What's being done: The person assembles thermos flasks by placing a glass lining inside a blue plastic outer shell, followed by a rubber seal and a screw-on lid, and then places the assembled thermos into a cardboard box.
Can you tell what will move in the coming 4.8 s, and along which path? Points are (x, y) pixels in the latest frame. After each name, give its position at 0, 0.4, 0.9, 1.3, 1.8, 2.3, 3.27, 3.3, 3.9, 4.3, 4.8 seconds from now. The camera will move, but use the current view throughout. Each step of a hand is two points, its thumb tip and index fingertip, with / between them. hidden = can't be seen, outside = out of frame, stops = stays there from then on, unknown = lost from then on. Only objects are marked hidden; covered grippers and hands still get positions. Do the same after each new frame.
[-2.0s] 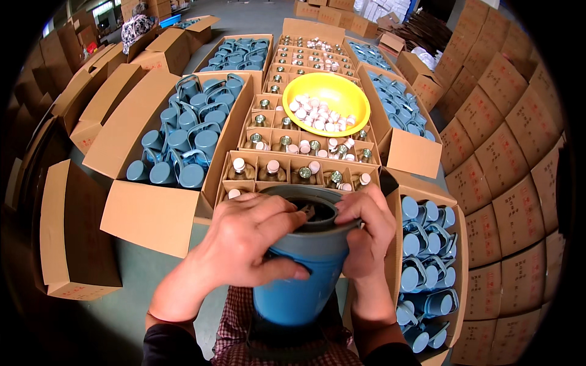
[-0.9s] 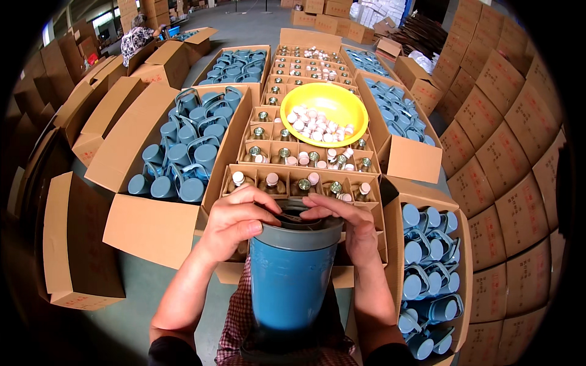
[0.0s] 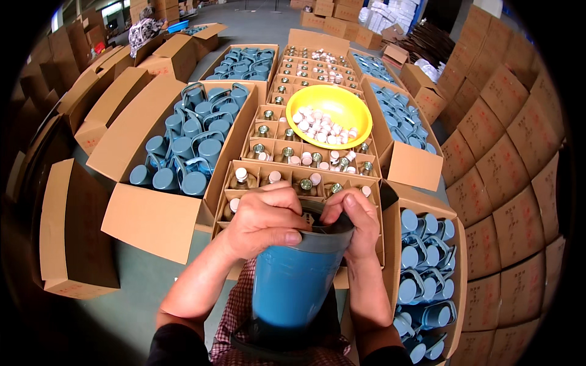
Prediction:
blue thermos shell: (293, 279) (302, 307) (314, 281) (271, 266) (442, 317) (444, 343) (454, 314) (454, 314) (420, 317) stops
gray screw-on lid: (311, 225) (329, 268) (338, 234) (256, 189) (442, 258) (430, 314) hidden hidden hidden hidden hidden
blue thermos shell: (403, 325) (403, 325) (403, 325) (403, 325) (403, 325) (403, 325) (403, 325) (403, 325) (403, 325) (415, 325) (430, 280)
left hand: (302, 243)/(307, 228) (303, 221)/(319, 230) (290, 252)/(303, 259) (241, 265)/(252, 264) (380, 290)/(385, 290) (371, 296)/(374, 299) (363, 301)/(369, 303) (363, 301)/(369, 302) (361, 303)/(368, 306) (362, 305)/(368, 307) (358, 265)/(367, 265)
right hand: (350, 196)/(330, 200) (351, 276)/(324, 265) (380, 279)/(371, 235) (314, 362)/(318, 346) outside (473, 364)/outside (491, 287)/(492, 298) (489, 287)/(490, 298) (416, 324)/(425, 313) (423, 326)/(428, 329) (500, 356)/(490, 353)

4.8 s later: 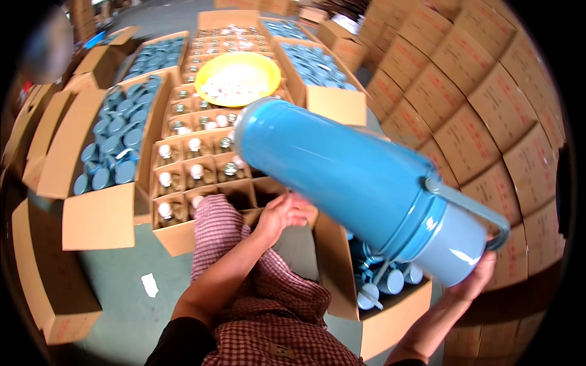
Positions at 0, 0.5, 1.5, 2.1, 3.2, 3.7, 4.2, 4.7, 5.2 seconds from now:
blue thermos shell: (357, 183) (223, 210) (185, 204) (197, 193) stops
gray screw-on lid: (247, 130) (204, 139) (175, 147) (183, 153) (189, 159) (186, 160) (190, 160) (185, 152) (134, 118)
silver glass liner: (230, 170) hidden hidden (238, 174) hidden hidden hidden hidden (162, 88)
left hand: (287, 197)/(298, 197) (209, 185)/(221, 181) (142, 168)/(157, 138) (162, 153)/(177, 150) (176, 166)/(191, 162) (175, 167)/(191, 163) (179, 166)/(194, 164) (182, 162)/(195, 158) (159, 94)/(170, 89)
right hand: (488, 249)/(473, 250) (291, 286)/(283, 277) (193, 115)/(180, 129) (245, 170)/(244, 168) (250, 170)/(247, 166) (245, 171)/(242, 163) (231, 175)/(239, 171) (232, 157)/(230, 138) (192, 122)/(159, 89)

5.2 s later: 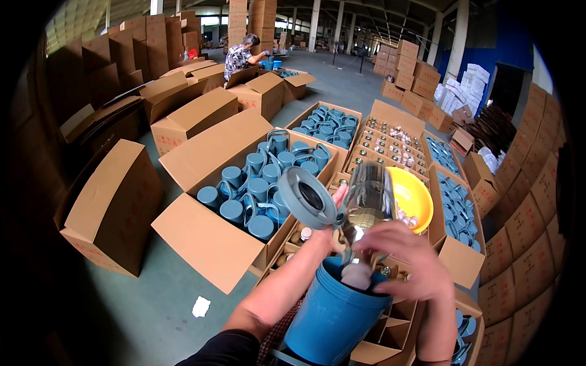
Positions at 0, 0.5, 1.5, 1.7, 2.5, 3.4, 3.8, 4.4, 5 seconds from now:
blue thermos shell: (334, 316) (334, 316) (334, 334) (334, 343) (316, 328) (325, 322) (326, 325) (326, 327) (324, 346)
gray screw-on lid: (308, 197) (297, 237) (372, 283) (382, 291) (353, 281) (357, 277) (357, 277) (360, 275) (366, 293)
silver glass liner: (366, 215) (365, 274) hidden hidden hidden hidden hidden hidden hidden
left hand: (342, 194)/(353, 194) (337, 245)/(339, 255) (345, 316)/(365, 283) (358, 329)/(370, 292) (344, 303)/(345, 283) (340, 278)/(347, 272) (333, 283)/(348, 266) (348, 270)/(353, 265) (342, 330)/(358, 288)
right hand: (383, 279)/(375, 231) (386, 285)/(370, 256) (427, 296)/(400, 286) (419, 309)/(398, 293) (377, 269)/(371, 280) (397, 273)/(383, 278) (402, 292)/(380, 273) (391, 271)/(383, 274) (358, 338)/(385, 297)

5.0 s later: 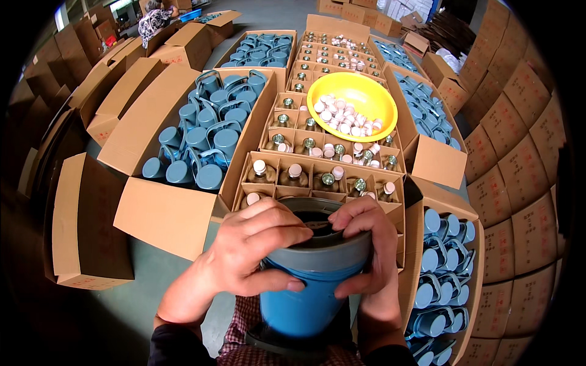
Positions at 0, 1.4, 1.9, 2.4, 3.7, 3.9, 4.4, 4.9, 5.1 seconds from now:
blue thermos shell: (304, 297) (307, 285) (310, 287) (306, 278) (324, 292) (328, 307) (338, 294) (276, 281) (338, 284)
gray screw-on lid: (319, 233) (351, 220) (360, 225) (330, 215) (350, 263) (378, 274) (395, 241) (228, 222) (297, 222)
left hand: (302, 290)/(304, 230) (336, 252)/(331, 210) (347, 240)/(338, 223) (311, 236)/(314, 218) (332, 244)/(347, 253) (340, 263)/(348, 267) (321, 267)/(326, 263) (237, 265)/(251, 260) (280, 256)/(296, 253)
right hand: (327, 295)/(349, 232) (395, 190)/(361, 163) (403, 191)/(356, 161) (406, 220)/(358, 184) (373, 274)/(357, 254) (382, 270)/(386, 249) (422, 230)/(421, 213) outside/(323, 358) outside/(380, 363)

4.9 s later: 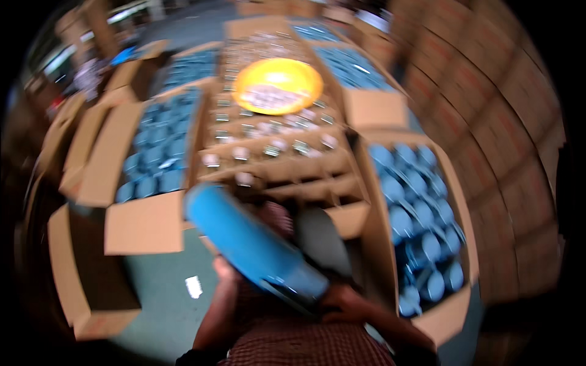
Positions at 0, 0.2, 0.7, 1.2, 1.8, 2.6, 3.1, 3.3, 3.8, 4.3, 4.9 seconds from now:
blue thermos shell: (252, 245) (300, 221) (452, 268) (448, 261) (434, 268) (407, 256) stops
gray screw-on lid: (196, 203) (239, 171) (409, 227) hidden hidden hidden hidden hidden hidden hidden hidden
blue thermos shell: (400, 222) (400, 222) (400, 222) (400, 222) (400, 222) (397, 220) (365, 204) (344, 193) (282, 164) (298, 220) (219, 219)
gray screw-on lid: hidden hidden hidden hidden hidden hidden hidden hidden (214, 117) (322, 155) (237, 159)
left hand: (218, 245)/(230, 239) (246, 218)/(260, 213) (310, 218)/(319, 219) (306, 223)/(315, 223) (293, 230)/(300, 231) (288, 237)/(295, 238) (304, 232)/(310, 232) (312, 225)/(317, 226) (275, 167)/(290, 158) (275, 199)/(291, 204) (204, 176)/(211, 154)
right hand: (323, 319)/(319, 305) (360, 299)/(369, 287) (498, 319)/(491, 322) (482, 258)/(482, 249) (483, 278)/(483, 273) (410, 238)/(409, 221) (411, 222)/(416, 216) unknown

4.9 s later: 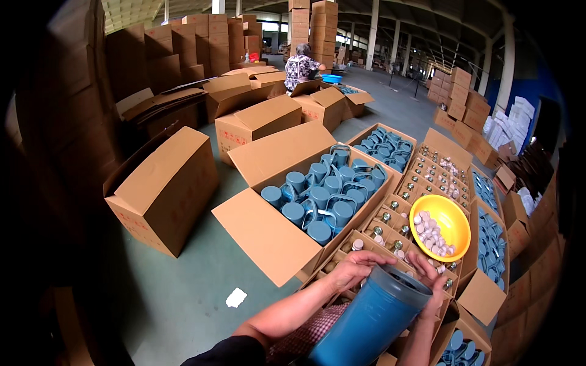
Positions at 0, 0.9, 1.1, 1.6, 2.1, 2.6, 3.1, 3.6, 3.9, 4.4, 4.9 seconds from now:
blue thermos shell: (368, 320) (388, 288) (388, 288) (388, 288) (388, 288) (388, 288) (388, 288) (410, 333) (393, 334) (377, 333) (365, 327)
gray screw-on lid: (401, 283) (385, 236) (364, 227) (364, 217) (357, 233) (392, 216) (430, 284) (435, 300) (420, 303) (408, 297) (393, 290)
silver glass liner: hidden hidden hidden (426, 222) (444, 255) (422, 291) hidden hidden hidden hidden hidden
left hand: (371, 274)/(388, 262) (378, 239)/(371, 227) (350, 213)/(356, 216) (377, 226)/(390, 230) (392, 242)/(406, 248) (375, 204)/(382, 200) (413, 295)/(423, 274) (403, 334)/(424, 303) (398, 323)/(410, 301) (396, 319)/(400, 297) (386, 309)/(388, 291)
right hand: (446, 274)/(415, 259) (357, 289)/(361, 276) (361, 285)/(365, 270) (409, 264)/(411, 223) (462, 264)/(464, 229) (420, 297)/(423, 292) (460, 273)/(441, 273) (458, 323)/(445, 310) (445, 304)/(430, 309) (434, 291)/(405, 293) (427, 279)/(396, 285)

